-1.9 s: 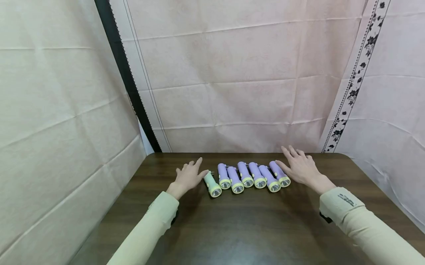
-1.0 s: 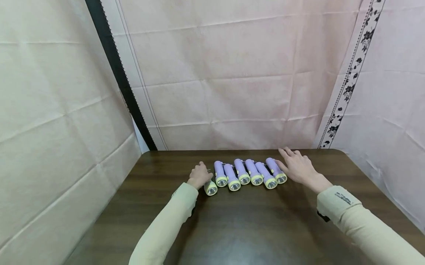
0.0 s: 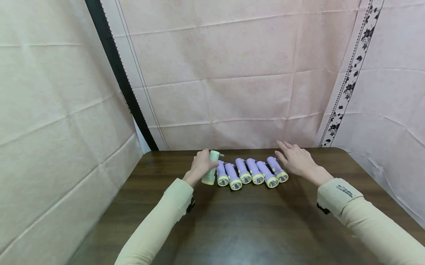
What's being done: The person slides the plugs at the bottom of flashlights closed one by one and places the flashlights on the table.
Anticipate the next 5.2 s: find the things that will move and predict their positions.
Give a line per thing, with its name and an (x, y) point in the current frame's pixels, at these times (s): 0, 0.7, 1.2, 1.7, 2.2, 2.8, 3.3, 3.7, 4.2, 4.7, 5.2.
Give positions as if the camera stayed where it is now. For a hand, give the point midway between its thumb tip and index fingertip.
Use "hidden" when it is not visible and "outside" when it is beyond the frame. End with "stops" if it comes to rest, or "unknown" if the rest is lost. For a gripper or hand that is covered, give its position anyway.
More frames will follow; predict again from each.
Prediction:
mint green flashlight: (211, 168) (217, 170) (221, 171) (224, 172) (226, 173) (226, 174) (227, 175) (228, 175) (230, 176) (231, 177) (218, 169)
left hand: (212, 161) (220, 162) (224, 162) (226, 162) (229, 164) (230, 165) (231, 167) (233, 167) (236, 167) (237, 168) (222, 159)
right hand: (275, 147) (270, 150) (264, 153) (257, 156) (249, 160) (242, 163) (243, 165) (243, 165) (243, 164) (241, 163) (241, 157)

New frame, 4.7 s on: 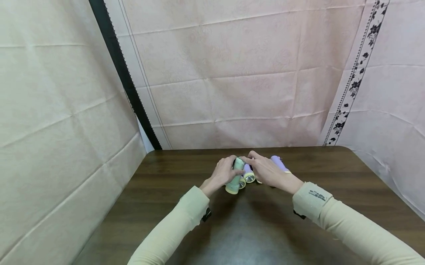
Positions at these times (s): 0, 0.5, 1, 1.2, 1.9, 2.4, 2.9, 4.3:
mint green flashlight: (235, 176) (221, 167) (211, 171) (209, 173) (205, 177) (207, 170) stops
purple flashlight: (228, 174) (228, 174) (228, 174) (228, 174) (228, 174) (228, 174) (227, 172) (240, 160)
left hand: (240, 167) (226, 158) (208, 162) (206, 163) (205, 168) (218, 160) (221, 161) (239, 154)
right hand: (244, 162) (245, 156) (251, 156) (252, 156) (255, 157) (256, 158) (262, 160) (268, 158)

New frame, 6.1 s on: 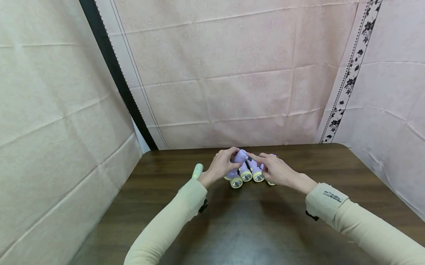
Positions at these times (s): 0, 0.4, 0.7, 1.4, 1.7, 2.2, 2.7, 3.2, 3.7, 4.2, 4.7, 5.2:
purple flashlight: (237, 163) (237, 164) (237, 165) (237, 168) (225, 162) (213, 168) (212, 173) (212, 173) (213, 170) (215, 165) stops
purple flashlight: (236, 180) (236, 180) (236, 180) (236, 180) (236, 180) (236, 180) (236, 180) (236, 180) (236, 180) (233, 171) (234, 160) (242, 154)
left hand: (240, 158) (241, 159) (242, 159) (241, 160) (226, 156) (215, 162) (212, 166) (212, 167) (222, 165) (230, 163) (231, 157) (235, 154)
right hand: (254, 161) (254, 161) (253, 161) (251, 162) (252, 161) (254, 162) (256, 162) (259, 164) (261, 166) (262, 168) (262, 163) (262, 161)

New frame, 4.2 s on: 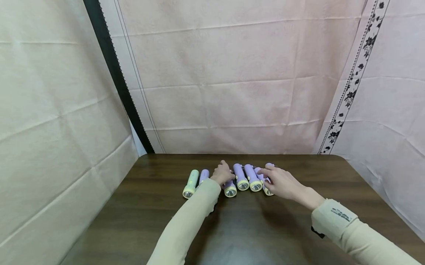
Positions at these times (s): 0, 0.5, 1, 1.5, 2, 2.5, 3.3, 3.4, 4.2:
purple flashlight: (228, 185) (229, 175) (236, 170) (235, 173) (238, 174) (240, 174) (240, 178) (241, 178) (227, 181)
left hand: (227, 170) (228, 164) (233, 161) (234, 163) (238, 165) (240, 164) (241, 165) (241, 166) (228, 164)
right hand: (259, 177) (260, 172) (260, 169) (253, 170) (250, 169) (250, 168) (248, 168) (248, 168) (251, 170)

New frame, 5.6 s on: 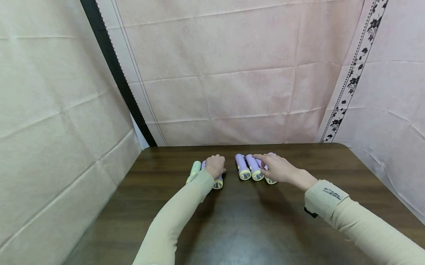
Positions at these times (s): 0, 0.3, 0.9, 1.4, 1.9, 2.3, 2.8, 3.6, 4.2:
purple flashlight: (242, 167) (242, 167) (243, 170) (242, 170) (243, 161) (247, 162) (242, 166) (241, 165) (229, 168)
left hand: (222, 169) (223, 167) (241, 156) (239, 157) (241, 153) (247, 155) (247, 157) (247, 156) (235, 157)
right hand: (256, 163) (259, 162) (264, 162) (268, 165) (268, 157) (263, 156) (255, 158) (253, 155) (253, 154)

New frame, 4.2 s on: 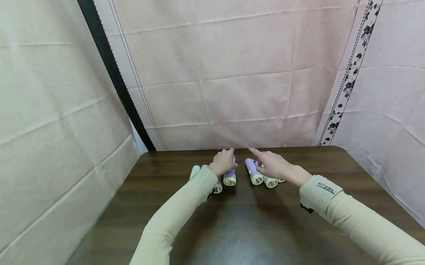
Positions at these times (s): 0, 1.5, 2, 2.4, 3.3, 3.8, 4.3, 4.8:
purple flashlight: (230, 172) (238, 176) stops
purple flashlight: (254, 171) (254, 171) (255, 174) (257, 174) (254, 160) stops
left hand: (234, 160) (244, 162) (252, 160) (255, 160) (253, 154) (254, 152) (256, 154) (257, 154)
right hand: (252, 157) (265, 161) (269, 163) (271, 165) (273, 160) (270, 154) (266, 155) (265, 155)

